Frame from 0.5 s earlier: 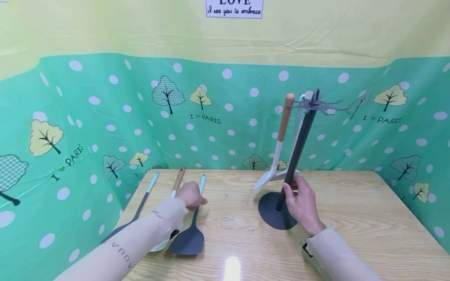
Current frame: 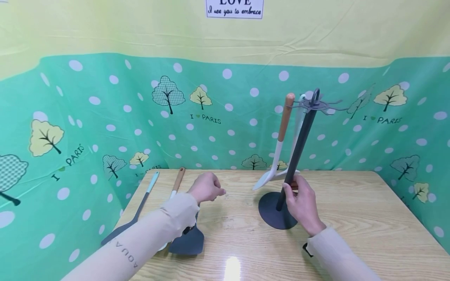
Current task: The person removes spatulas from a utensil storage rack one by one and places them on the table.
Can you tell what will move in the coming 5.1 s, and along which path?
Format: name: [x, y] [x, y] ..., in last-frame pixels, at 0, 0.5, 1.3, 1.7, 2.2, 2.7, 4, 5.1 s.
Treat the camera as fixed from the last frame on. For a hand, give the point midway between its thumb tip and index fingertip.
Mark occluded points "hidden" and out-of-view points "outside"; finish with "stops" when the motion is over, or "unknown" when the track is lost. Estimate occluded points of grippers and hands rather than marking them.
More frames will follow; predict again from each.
white spatula with wooden handle: [278, 151] [278, 151] [278, 151] [278, 152] [276, 154] [276, 160] [280, 175] [268, 175]
left hand: [218, 194] [242, 181] [277, 158] [278, 156] [276, 161] [277, 166] [282, 180] [270, 179]

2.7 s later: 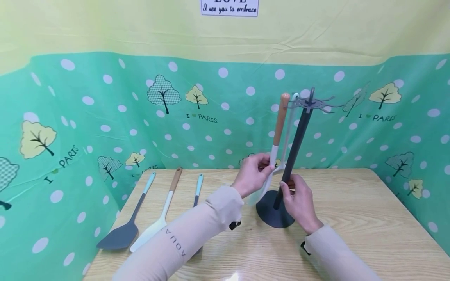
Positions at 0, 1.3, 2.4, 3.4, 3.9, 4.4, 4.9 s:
white spatula with wooden handle: [273, 158] [277, 174] [265, 174] [254, 186] [244, 191] [237, 196] [232, 199]
left hand: [274, 165] [279, 179] [267, 178] [256, 188] [246, 192] [238, 197] [232, 200]

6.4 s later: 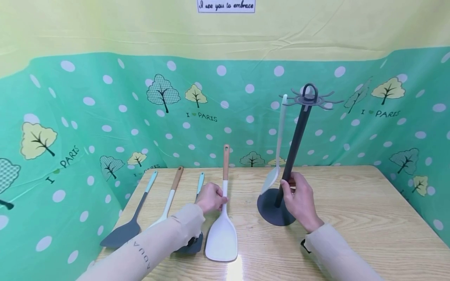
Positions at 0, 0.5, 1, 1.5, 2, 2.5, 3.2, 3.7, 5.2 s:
white spatula with wooden handle: [225, 205] [223, 205] [225, 206] [224, 207] [224, 209] [223, 210] [223, 211] [223, 211] [225, 232]
left hand: [223, 202] [222, 201] [222, 202] [222, 202] [221, 203] [220, 205] [221, 205] [221, 204] [250, 176]

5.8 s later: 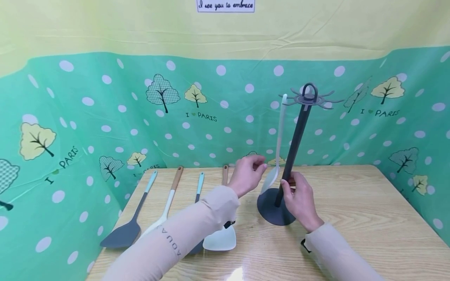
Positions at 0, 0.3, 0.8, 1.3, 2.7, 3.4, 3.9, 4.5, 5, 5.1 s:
pale spatula with mint handle: [278, 151] [278, 151] [278, 151] [278, 152] [273, 154] [265, 167] [264, 174] [260, 181] [260, 189] [260, 190]
left hand: [265, 163] [272, 155] [276, 147] [279, 149] [275, 150] [266, 164] [264, 170] [261, 177] [260, 185] [260, 186]

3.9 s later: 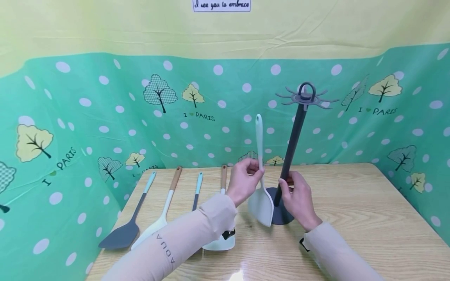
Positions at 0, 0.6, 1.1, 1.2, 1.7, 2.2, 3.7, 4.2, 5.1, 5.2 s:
pale spatula with mint handle: [262, 173] [258, 180] [258, 188] [258, 189] [257, 197] [254, 201] [252, 205] stops
left hand: [262, 170] [259, 177] [258, 184] [258, 185] [257, 192] [254, 195] [250, 198] stops

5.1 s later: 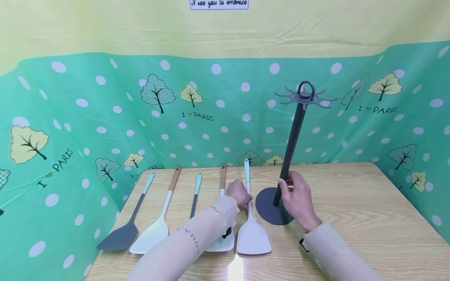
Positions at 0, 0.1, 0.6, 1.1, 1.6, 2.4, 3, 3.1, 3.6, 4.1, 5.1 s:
left hand: [247, 199] [247, 200] [246, 201] [245, 202] [245, 204] [246, 206] [246, 204] [245, 203] [245, 196] [250, 202] [239, 210]

